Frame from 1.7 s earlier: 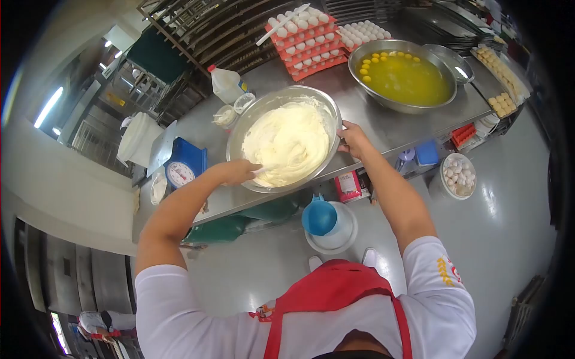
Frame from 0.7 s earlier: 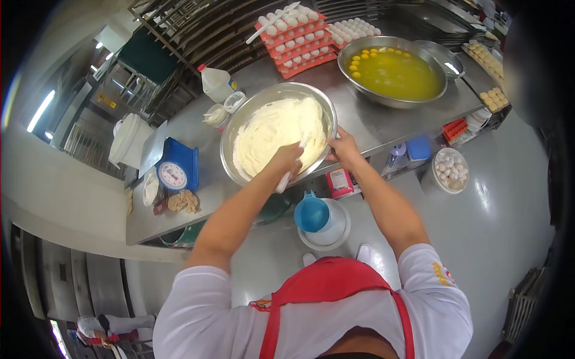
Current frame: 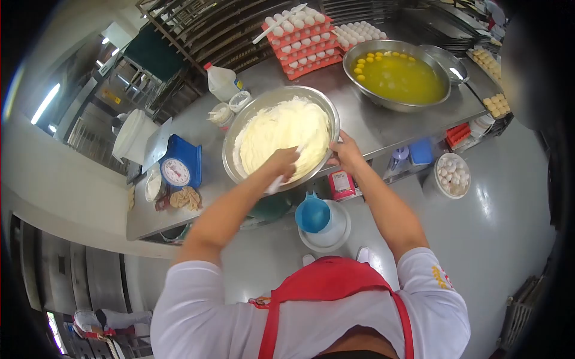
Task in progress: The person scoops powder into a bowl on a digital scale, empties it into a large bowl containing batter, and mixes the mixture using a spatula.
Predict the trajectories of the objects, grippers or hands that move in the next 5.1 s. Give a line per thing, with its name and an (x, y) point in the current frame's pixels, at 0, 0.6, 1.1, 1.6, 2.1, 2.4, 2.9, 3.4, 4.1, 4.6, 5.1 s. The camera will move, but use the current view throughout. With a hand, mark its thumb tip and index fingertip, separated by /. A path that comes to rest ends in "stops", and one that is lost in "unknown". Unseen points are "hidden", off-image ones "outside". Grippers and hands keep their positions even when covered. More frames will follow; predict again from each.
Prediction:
large steel bowl of batter: (281, 139) (292, 134) (292, 128) (290, 136) (290, 134) (287, 139) (289, 135) (293, 129) stops
white plastic spatula: (295, 155) (275, 163) (267, 145) (299, 157) (252, 162) (282, 162) (257, 169) (277, 145) (323, 133) (258, 161) (311, 140)
left hand: (296, 158)/(300, 155) (276, 168)/(283, 158) (263, 151)/(266, 141) (301, 161)/(305, 152) (247, 164)/(251, 154) (282, 169)/(286, 159) (251, 176)/(259, 165) (277, 149)/(278, 136) (329, 132)/(331, 129) (252, 167)/(259, 157) (314, 137)/(315, 133)
right hand: (330, 144)/(330, 132) (343, 134)/(345, 122) (346, 133)/(352, 128) (339, 141)/(340, 130) (342, 126)/(346, 117) (337, 142)/(339, 129) (329, 153)/(332, 146) (325, 160)/(329, 158) (340, 139)/(343, 132) (340, 122)/(340, 122) (333, 141)/(334, 136)

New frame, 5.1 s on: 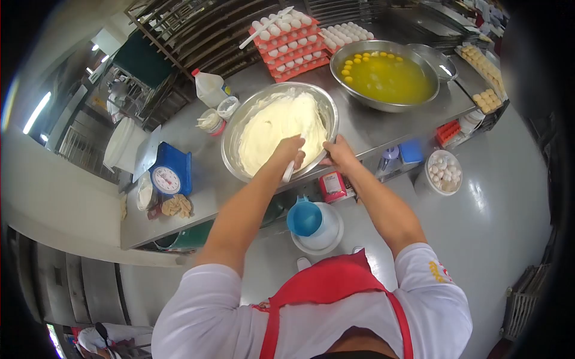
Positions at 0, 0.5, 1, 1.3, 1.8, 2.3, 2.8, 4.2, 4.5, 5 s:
large steel bowl of batter: (279, 134) (271, 139) (278, 129) (275, 134) (277, 133) (272, 141) (271, 139) (272, 143) (280, 136) (271, 143)
white plastic spatula: (299, 144) (257, 175) (285, 130) (244, 170) (264, 144) (288, 155) (235, 174) (258, 181) (274, 144) (284, 155)
left hand: (302, 141)/(304, 137) (254, 181)/(260, 170) (287, 131)/(288, 136) (237, 176)/(246, 165) (262, 152)/(263, 141) (290, 162)/(293, 152) (228, 181)/(237, 169) (257, 186)/(266, 174) (278, 150)/(277, 139) (285, 156)/(288, 150)
right hand: (321, 145)/(323, 139) (318, 136)/(317, 133) (309, 159)/(312, 155) (325, 123)/(321, 127) (321, 141)/(323, 139) (320, 144)/(317, 140) (324, 126)/(319, 128) (314, 156)/(315, 147) (307, 169)/(309, 166) (318, 148)/(317, 141)

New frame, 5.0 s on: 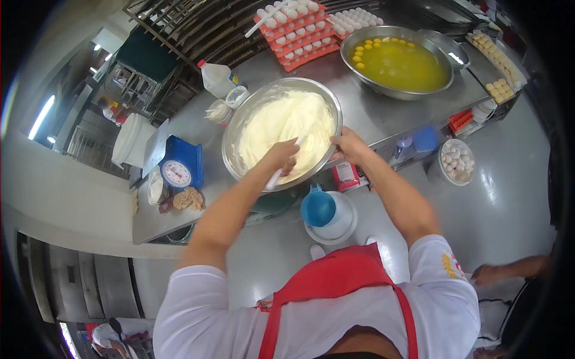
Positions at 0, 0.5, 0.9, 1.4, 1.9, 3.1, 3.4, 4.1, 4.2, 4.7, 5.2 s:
white plastic spatula: (296, 145) (251, 169) (287, 129) (287, 155) (245, 169) (291, 130) (242, 164) (247, 176) (271, 162) (268, 168) (258, 171)
left hand: (298, 147)/(300, 140) (243, 172)/(256, 158) (285, 130)/(291, 126) (288, 160)/(293, 151) (241, 170)/(250, 157) (292, 136)/(292, 129) (233, 168)/(240, 156) (239, 179)/(250, 165) (270, 167)/(276, 159) (266, 175)/(270, 162) (254, 174)/(262, 162)
right hand: (331, 138)/(329, 130) (332, 121)/(332, 119) (329, 151)/(334, 145) (337, 130)/(339, 114) (335, 119)/(336, 108) (334, 143)/(339, 126) (333, 116)/(338, 107) (324, 126)/(327, 117) (324, 133)/(323, 119) (327, 126)/(333, 115) (328, 125)/(326, 116)

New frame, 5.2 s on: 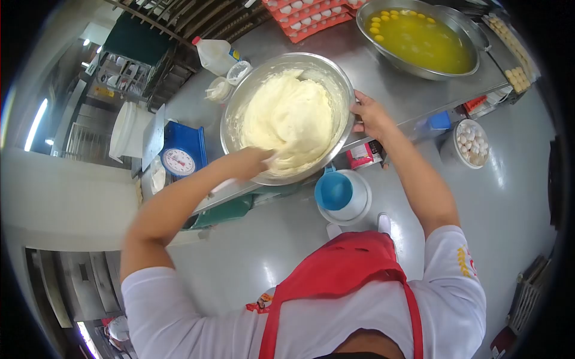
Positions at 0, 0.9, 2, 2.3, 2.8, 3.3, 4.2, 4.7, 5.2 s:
large steel bowl of batter: (287, 118) (291, 109) (292, 112) (294, 106) (300, 107) stops
white plastic spatula: (270, 159) (252, 163) (285, 161) (267, 142) (259, 153) (267, 161) (267, 156) (283, 155) (295, 147)
left hand: (266, 163)/(274, 148) (250, 167)/(253, 151) (285, 172)/(284, 154) (270, 151)/(264, 142) (261, 163)/(259, 149) (275, 167)/(270, 153) (267, 164)/(267, 149) (282, 160)/(279, 143) (298, 155)/(296, 140)
right hand: (348, 106)/(345, 94) (353, 92)/(357, 88) (344, 93)/(343, 92) (344, 129)/(341, 131) (352, 111)/(349, 113) (356, 98)/(352, 98) (356, 97)/(353, 99) (353, 88)/(353, 90) (351, 94)/(348, 93)

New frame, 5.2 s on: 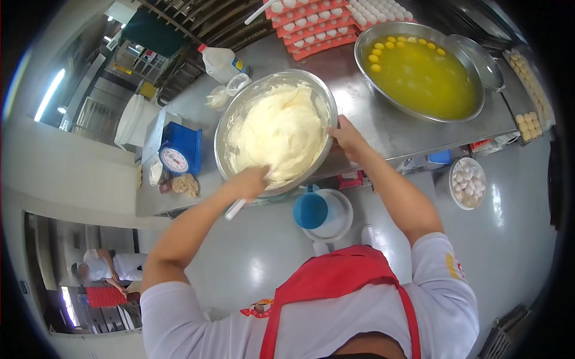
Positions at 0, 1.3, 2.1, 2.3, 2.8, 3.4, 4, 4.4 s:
large steel bowl of batter: (276, 133) (290, 135) (292, 133) (292, 137) (294, 133) (286, 136) (291, 135) (292, 141)
white plastic spatula: (267, 172) (268, 175) (252, 173) (287, 140) (265, 138) (275, 174) (272, 132) (290, 137)
left hand: (267, 180)/(270, 165) (271, 176)/(274, 160) (247, 175)/(252, 157) (287, 149)/(289, 136) (261, 151)/(263, 135) (270, 186)/(276, 167) (271, 147)/(274, 136) (285, 149)/(288, 139)
right hand: (328, 129)/(328, 126) (344, 138)/(344, 133) (345, 139)/(347, 135) (337, 157)/(338, 152) (337, 157)/(338, 152) (341, 134)/(343, 130) (331, 164)/(337, 154) (341, 154)/(343, 144)

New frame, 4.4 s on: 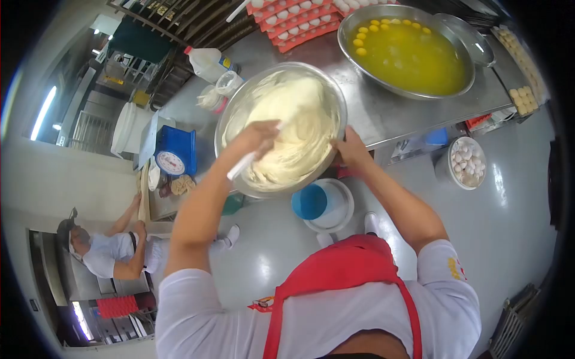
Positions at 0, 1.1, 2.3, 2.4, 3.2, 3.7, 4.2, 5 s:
large steel bowl of batter: (281, 130) (280, 130) (279, 126) (279, 130) (276, 124) (275, 127) (272, 128) (277, 116)
white plastic spatula: (279, 127) (268, 163) (247, 171) (276, 163) (258, 170) (270, 163) (281, 117) (229, 154)
left hand: (274, 139)/(277, 129) (257, 165)/(268, 150) (243, 172)/(246, 158) (275, 170)/(279, 151) (255, 179)/(259, 162) (271, 171)/(276, 154) (284, 123)/(283, 111) (212, 169)/(219, 152)
right hand: (331, 138)/(333, 129) (332, 117)/(332, 113) (337, 123)/(338, 121) (330, 119)/(331, 115) (330, 113)/(332, 112) (325, 116)/(328, 112) (332, 144)/(335, 140) (337, 99)/(340, 101)

